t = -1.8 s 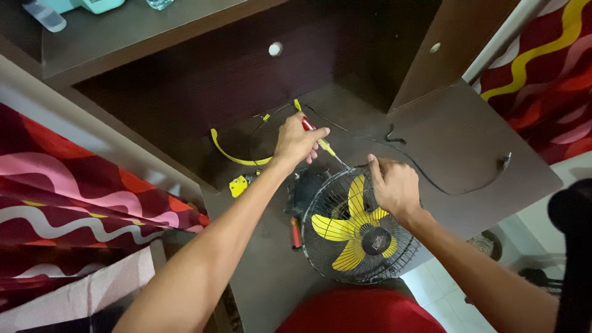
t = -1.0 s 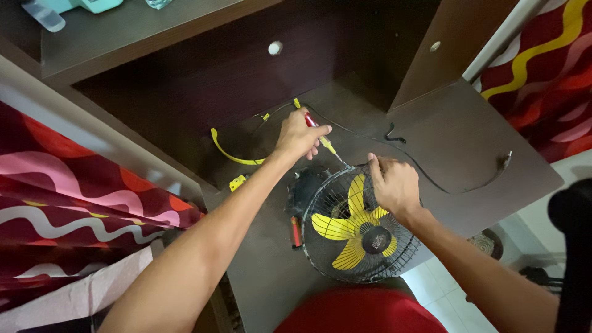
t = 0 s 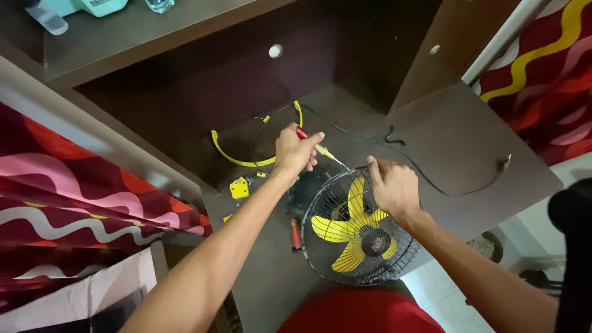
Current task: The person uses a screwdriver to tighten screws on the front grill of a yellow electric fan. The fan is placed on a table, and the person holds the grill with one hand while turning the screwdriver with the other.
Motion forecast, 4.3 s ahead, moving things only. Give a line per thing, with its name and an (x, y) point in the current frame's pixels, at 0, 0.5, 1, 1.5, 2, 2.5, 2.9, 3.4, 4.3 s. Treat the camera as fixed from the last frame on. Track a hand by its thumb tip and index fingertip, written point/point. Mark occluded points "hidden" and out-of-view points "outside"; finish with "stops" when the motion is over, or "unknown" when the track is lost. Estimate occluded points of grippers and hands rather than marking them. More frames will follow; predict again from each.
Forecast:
left hand: (321, 134)/(307, 140) (323, 133)/(306, 125) (319, 134)/(306, 139) (313, 145)/(303, 152) (315, 143)/(304, 148) (322, 135)/(310, 136) (325, 133)/(311, 137) (327, 131)/(313, 131) (327, 130)/(312, 127)

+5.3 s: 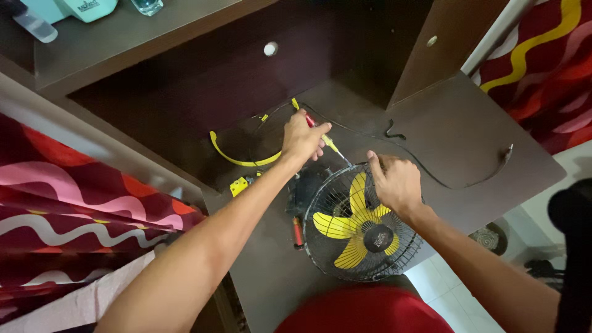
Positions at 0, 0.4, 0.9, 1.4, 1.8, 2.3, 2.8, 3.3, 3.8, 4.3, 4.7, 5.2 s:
left hand: (327, 125)/(304, 110) (319, 130)/(307, 137) (325, 125)/(312, 126) (329, 120)/(316, 122) (329, 119)/(315, 113) (325, 122)/(313, 121) (324, 123)/(308, 118) (328, 118)/(315, 118) (332, 117)/(321, 120) (320, 124)/(309, 129) (317, 128)/(307, 135) (324, 118)/(313, 123)

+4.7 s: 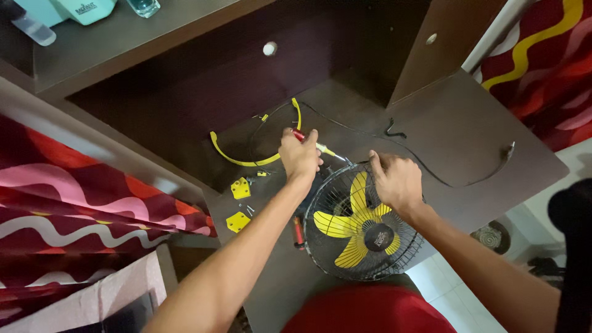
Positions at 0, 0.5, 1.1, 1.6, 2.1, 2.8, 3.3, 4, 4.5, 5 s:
red and yellow screwdriver: (318, 146) (322, 138) (322, 138) (324, 137) (326, 137) (319, 146) (325, 139) (318, 146) (318, 144) (327, 136)
left hand: (316, 130)/(306, 137) (322, 120)/(311, 125) (322, 120)/(309, 119) (322, 120)/(311, 125) (324, 118)/(312, 118) (316, 127)/(306, 135) (325, 120)/(314, 123) (313, 129)/(307, 138) (314, 127)/(306, 135) (324, 117)/(314, 122)

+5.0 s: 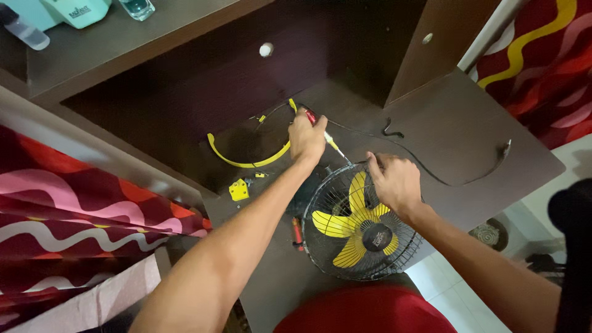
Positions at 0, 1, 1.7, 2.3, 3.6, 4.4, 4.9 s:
red and yellow screwdriver: (327, 136) (320, 142) (330, 134) (337, 132) (331, 133) (317, 149) (320, 171)
left hand: (324, 116)/(314, 122) (316, 125)/(309, 134) (329, 110)/(318, 115) (338, 108)/(325, 109) (331, 111)/(320, 118) (313, 133)/(304, 139) (322, 170)/(317, 175)

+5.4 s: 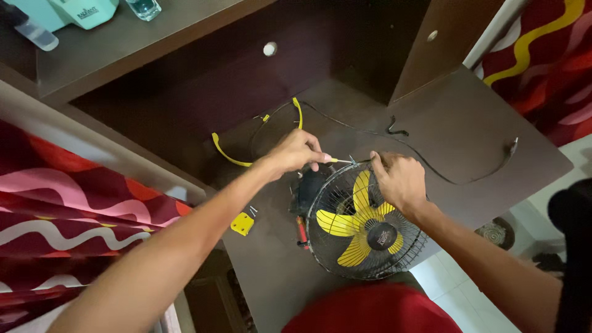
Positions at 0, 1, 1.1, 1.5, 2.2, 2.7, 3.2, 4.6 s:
red and yellow screwdriver: (324, 159) (330, 144) (329, 145) (322, 151) (297, 165) (309, 180) (309, 180) (297, 186)
left hand: (327, 158)/(320, 161) (333, 148)/(326, 145) (331, 149)/(325, 146) (327, 152)/(318, 154) (299, 164)/(294, 173) (337, 189)/(313, 186) (327, 186)/(312, 182) (313, 192)/(304, 194)
right hand: (373, 155)/(379, 162) (377, 155)/(381, 165) (377, 157)/(380, 163) (373, 158)/(377, 163) (374, 156)/(379, 166) (369, 157)/(377, 173) (397, 173)/(403, 171) (408, 212)/(415, 202)

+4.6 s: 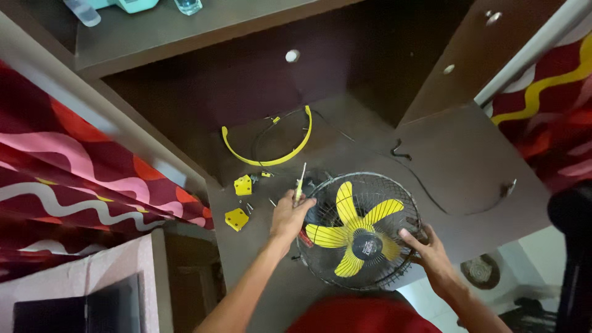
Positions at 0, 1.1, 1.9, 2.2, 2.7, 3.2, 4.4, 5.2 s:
red and yellow screwdriver: (299, 191) (305, 220) (368, 160) (370, 158) (373, 157) (372, 160) (374, 164) (378, 163)
electric fan with yellow blades and black grill: (357, 230) (387, 219) (387, 223) (389, 222) (392, 221) (391, 220) (388, 223) (389, 225)
left hand: (314, 200)/(304, 200) (317, 223)/(315, 228) (374, 164)/(370, 161) (375, 161)/(370, 156) (380, 163)/(376, 160) (382, 166)/(380, 163) (384, 169)/(380, 166) (387, 168)/(383, 165)
right hand: (403, 234)/(411, 225) (428, 204)/(421, 180) (416, 187)/(406, 175) (415, 187)/(406, 174) (418, 185)/(405, 173) (417, 185)/(405, 174) (421, 159)/(419, 167) (422, 163)/(418, 171)

